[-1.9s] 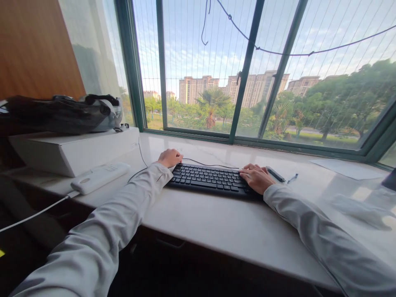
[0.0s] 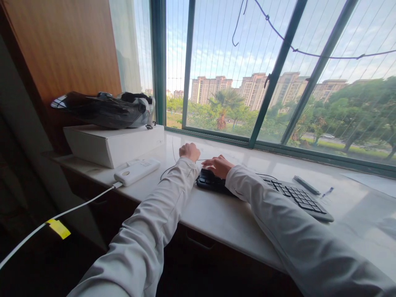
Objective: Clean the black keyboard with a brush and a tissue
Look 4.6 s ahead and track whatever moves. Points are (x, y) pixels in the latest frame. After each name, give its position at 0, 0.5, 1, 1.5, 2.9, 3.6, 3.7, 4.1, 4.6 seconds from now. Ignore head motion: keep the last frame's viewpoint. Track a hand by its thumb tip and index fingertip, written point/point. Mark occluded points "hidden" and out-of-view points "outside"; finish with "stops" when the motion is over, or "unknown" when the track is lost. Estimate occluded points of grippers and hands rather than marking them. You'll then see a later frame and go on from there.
white tissue: (204, 164) (212, 167) (242, 174) (269, 180) (266, 177) (265, 177) (266, 178) (264, 178) (268, 178)
right hand: (208, 167)/(201, 165) (214, 168)/(210, 168) (245, 175)/(241, 175) (273, 182)/(267, 181) (268, 178)/(263, 174) (266, 180)/(261, 176) (267, 180)/(262, 177) stops

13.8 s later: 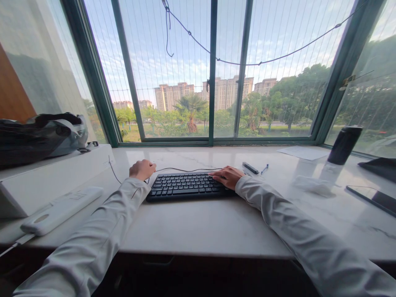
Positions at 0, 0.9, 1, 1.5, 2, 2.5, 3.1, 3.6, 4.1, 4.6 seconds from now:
white tissue: (212, 175) (206, 177) (208, 175) (208, 174) (199, 175) (194, 178) (195, 175) (195, 175) (194, 176) (161, 177)
left hand: (156, 167)/(153, 171) (155, 167)/(153, 171) (155, 167)/(153, 171) (155, 166)/(153, 171) (155, 167)/(153, 171) (156, 166)/(154, 170) (155, 164)/(154, 169) (172, 158)/(173, 161) (215, 186)/(206, 178) (174, 181)/(168, 179)
right hand: (213, 178)/(208, 175) (210, 178)/(203, 174) (212, 177)/(205, 173) (211, 175)/(204, 172) (206, 177)/(198, 175) (205, 179)/(198, 175) (210, 172)/(204, 168) (227, 163)/(226, 166) (228, 163)/(228, 167) (229, 164)/(229, 168)

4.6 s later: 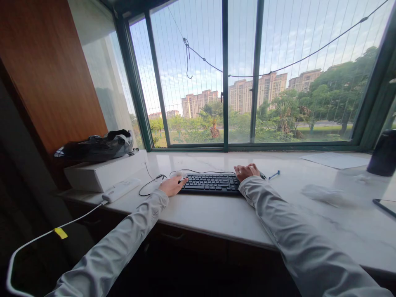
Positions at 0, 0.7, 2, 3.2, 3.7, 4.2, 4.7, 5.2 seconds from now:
white tissue: (179, 176) (214, 179) (178, 177) (220, 186) (186, 186) (168, 187) (176, 176) (187, 170)
left hand: (187, 179)/(184, 178) (237, 187)/(228, 182) (189, 183)/(184, 181) (232, 201)/(224, 189) (193, 195)/(191, 189) (180, 187)/(173, 191) (175, 179)/(174, 178) (185, 171)/(185, 169)

